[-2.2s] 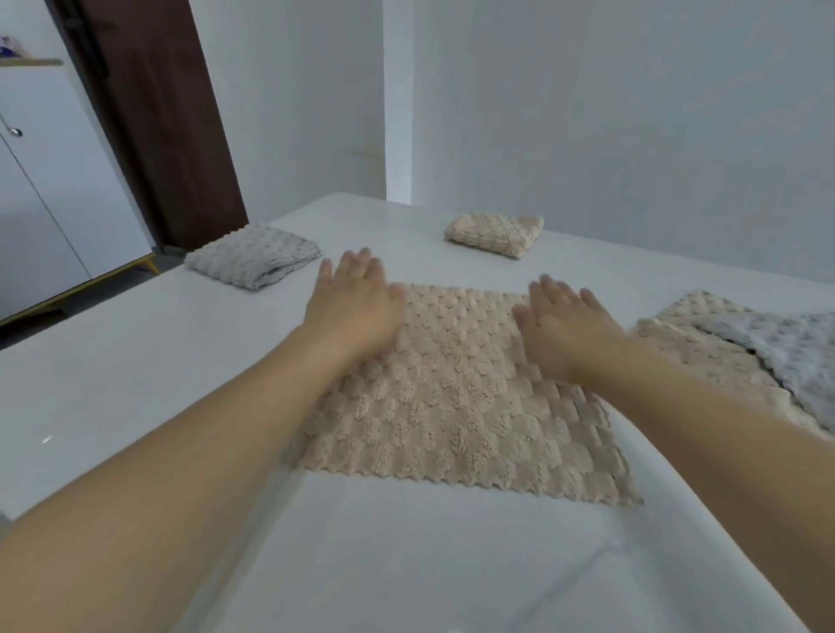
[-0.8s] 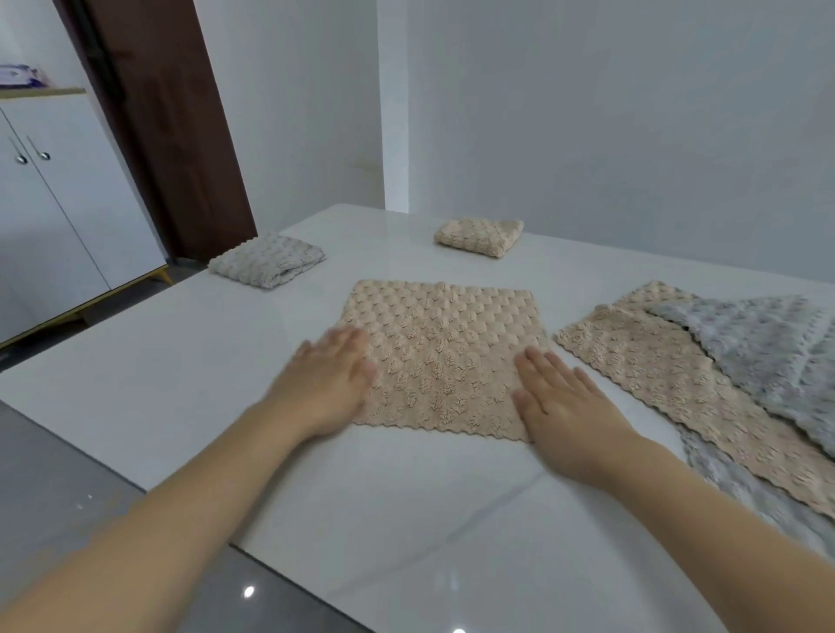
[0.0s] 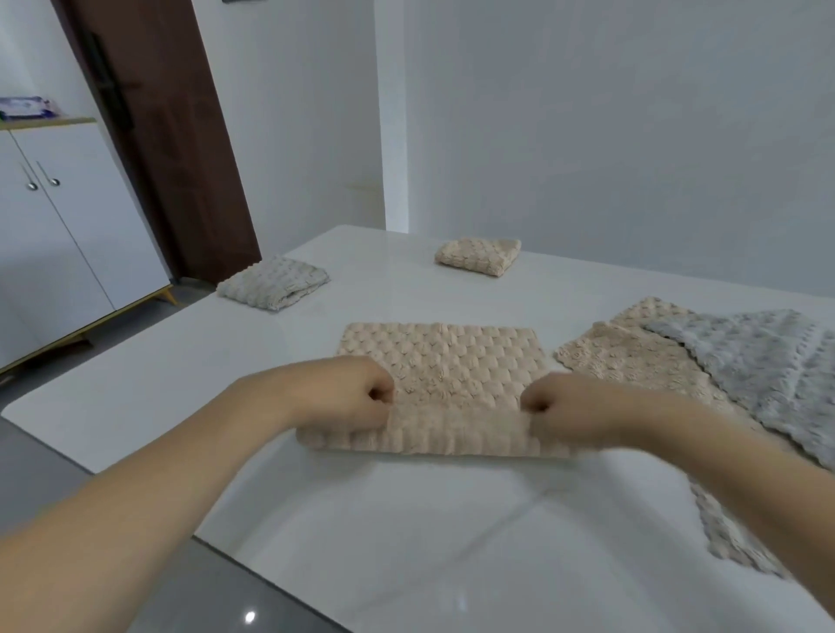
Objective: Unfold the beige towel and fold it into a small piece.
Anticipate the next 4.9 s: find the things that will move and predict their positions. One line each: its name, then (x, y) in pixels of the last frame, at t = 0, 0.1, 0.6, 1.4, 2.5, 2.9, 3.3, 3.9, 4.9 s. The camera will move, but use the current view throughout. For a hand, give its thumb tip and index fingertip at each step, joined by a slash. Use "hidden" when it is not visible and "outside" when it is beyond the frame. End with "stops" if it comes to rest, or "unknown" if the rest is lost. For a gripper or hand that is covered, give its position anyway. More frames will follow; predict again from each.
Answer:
beige textured towel: (441, 389) (443, 382) (444, 367) (439, 365) (442, 350) stops
left hand: (379, 408)/(374, 418) (377, 362)/(379, 372) (381, 327)/(380, 330) (367, 316)/(366, 322) (359, 306)/(370, 306) (426, 323)/(424, 309) (432, 342)/(426, 317) (390, 338)/(386, 314) (435, 337)/(425, 313)
right hand: (536, 419)/(541, 430) (530, 368)/(535, 383) (511, 325)/(506, 332) (510, 324)/(515, 328) (522, 303)/(515, 304) (461, 322)/(465, 312) (460, 332)/(467, 310) (489, 329)/(496, 311) (458, 331)/(463, 308)

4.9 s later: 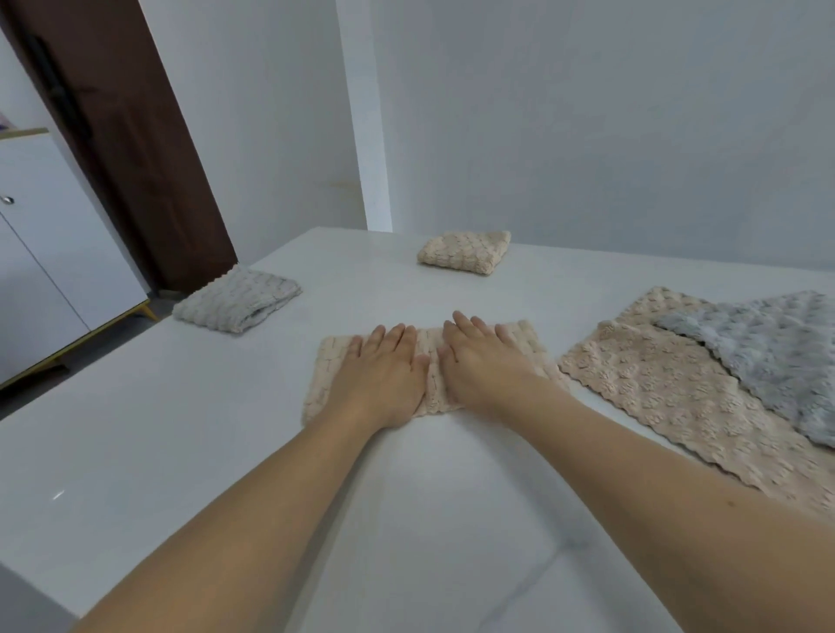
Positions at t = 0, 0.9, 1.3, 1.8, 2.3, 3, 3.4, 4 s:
beige textured towel: (434, 369) (434, 370) (453, 396) (445, 395) (435, 453) (454, 401) (450, 403) (459, 370)
left hand: (420, 352)/(408, 323) (380, 352)/(379, 325) (445, 469)/(392, 418) (362, 445)/(373, 441) (372, 528)/(356, 535) (426, 341)/(435, 344) (422, 335)/(424, 339) (433, 348)/(432, 360)
right hand: (445, 345)/(450, 316) (485, 353)/(491, 323) (478, 336)/(493, 285) (418, 546)/(452, 490) (476, 534)/(501, 517) (490, 362)/(504, 371) (449, 335)/(465, 343) (470, 309)/(497, 340)

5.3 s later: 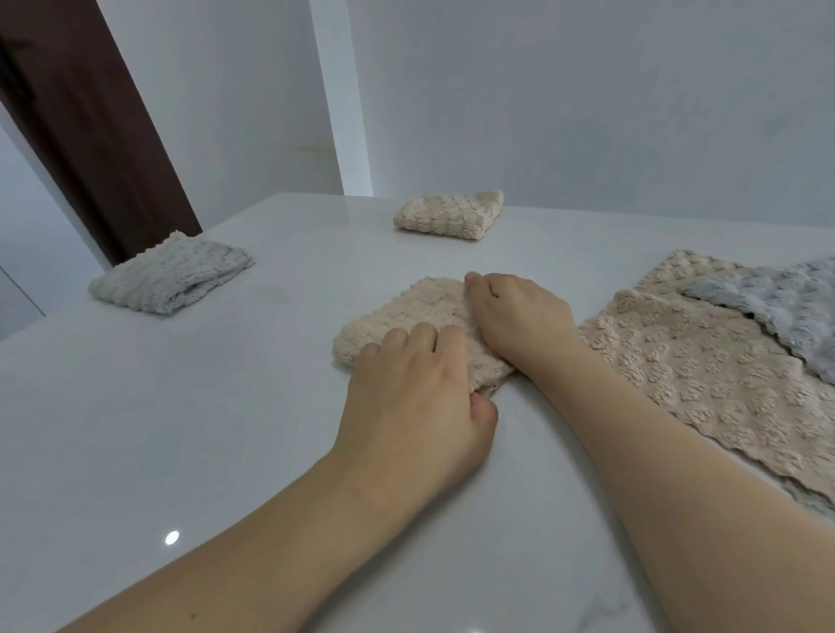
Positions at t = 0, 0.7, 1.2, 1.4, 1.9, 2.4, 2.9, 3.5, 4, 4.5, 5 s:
beige textured towel: (428, 320) (437, 336) (441, 345) (436, 344) (435, 343) (375, 423) (263, 524) (99, 531) stops
beige textured towel: (718, 372) (718, 372) (718, 372) (718, 372) (718, 372) (718, 372) (718, 372) (718, 372) (718, 372) (732, 423) (785, 350)
gray textured towel: (785, 303) (785, 303) (785, 303) (785, 303) (785, 303) (785, 303) (785, 303) (785, 303) (785, 303) (785, 303) outside
left hand: (471, 384)/(453, 374) (438, 402)/(437, 363) (447, 363)/(445, 375) (455, 381)/(442, 369) (372, 292)/(370, 331) (285, 363)/(267, 404) (103, 498)/(74, 539) (90, 450)/(89, 426) (578, 316)/(567, 313) (633, 344)/(608, 333) (779, 195)/(739, 164)
right hand: (477, 272)/(487, 312) (470, 275)/(486, 315) (472, 272)/(485, 311) (471, 272)/(485, 311) (470, 279)/(483, 303) (397, 359)/(405, 383) (241, 466)/(281, 476) (308, 405)/(341, 402) (798, 296)/(774, 281) (666, 296)/(631, 291) (834, 137)/(820, 142)

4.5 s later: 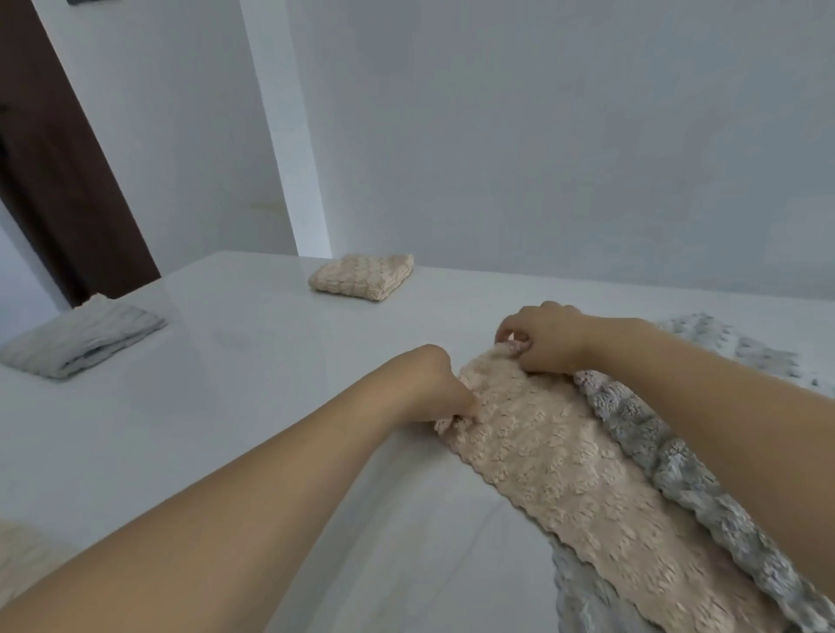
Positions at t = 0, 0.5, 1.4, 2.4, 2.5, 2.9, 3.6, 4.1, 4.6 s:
beige textured towel: (574, 476) (572, 414) (395, 295) (359, 462) (368, 463) (376, 443) (364, 441) (362, 433) (356, 431)
gray textured towel: (718, 450) (798, 461) (663, 415) stops
left hand: (474, 405)/(447, 396) (508, 296)/(489, 268) (216, 174)/(202, 147) (293, 343)/(309, 345) (326, 336)/(336, 326) (344, 346)/(341, 322) (335, 362)/(326, 331) (271, 385)/(262, 355) (324, 432)/(314, 387)
right hand: (521, 358)/(497, 352) (602, 237)/(590, 240) (525, 134)/(504, 129) (366, 333)/(367, 313) (361, 336)/(368, 310) (377, 342)/(381, 320) (359, 358)/(370, 330) (428, 369)/(437, 339) (387, 425)/(397, 382)

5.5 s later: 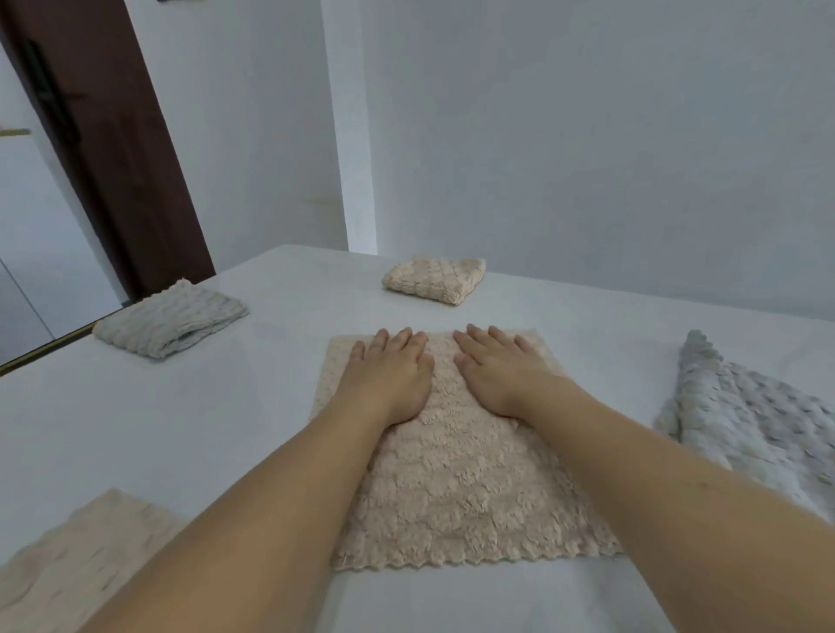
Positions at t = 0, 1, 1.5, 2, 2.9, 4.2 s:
beige textured towel: (454, 446) (451, 431) (455, 428) (456, 426) (466, 426) (466, 384)
left hand: (426, 353)/(421, 327) (432, 377)/(418, 344) (352, 373)/(335, 343) (386, 413)/(371, 373) (400, 460)/(383, 477) (398, 333)/(388, 359)
right hand: (459, 352)/(457, 327) (463, 380)/(469, 347) (558, 384)/(565, 353) (529, 427)/(533, 384) (569, 471)/(576, 481) (540, 330)/(528, 337)

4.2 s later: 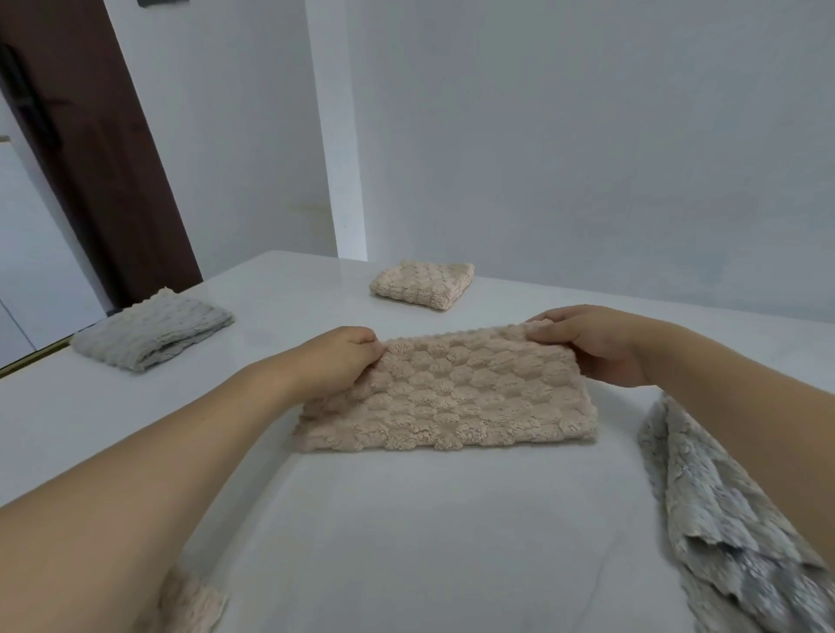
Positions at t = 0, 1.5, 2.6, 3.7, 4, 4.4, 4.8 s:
beige textured towel: (454, 392) (458, 409) (474, 411) (462, 409) (453, 411) (452, 410) (467, 463)
left hand: (384, 341)/(374, 367) (372, 338)/(365, 342) (459, 391)/(447, 359) (422, 384)/(417, 353) (400, 398)/(389, 358) (389, 451)/(397, 425) (539, 617)/(525, 561)
right hand: (526, 336)/(515, 343) (543, 350)/(541, 343) (482, 386)/(482, 355) (505, 382)/(505, 351) (509, 383)/(510, 351) (502, 379)/(501, 346) (471, 381)/(487, 363)

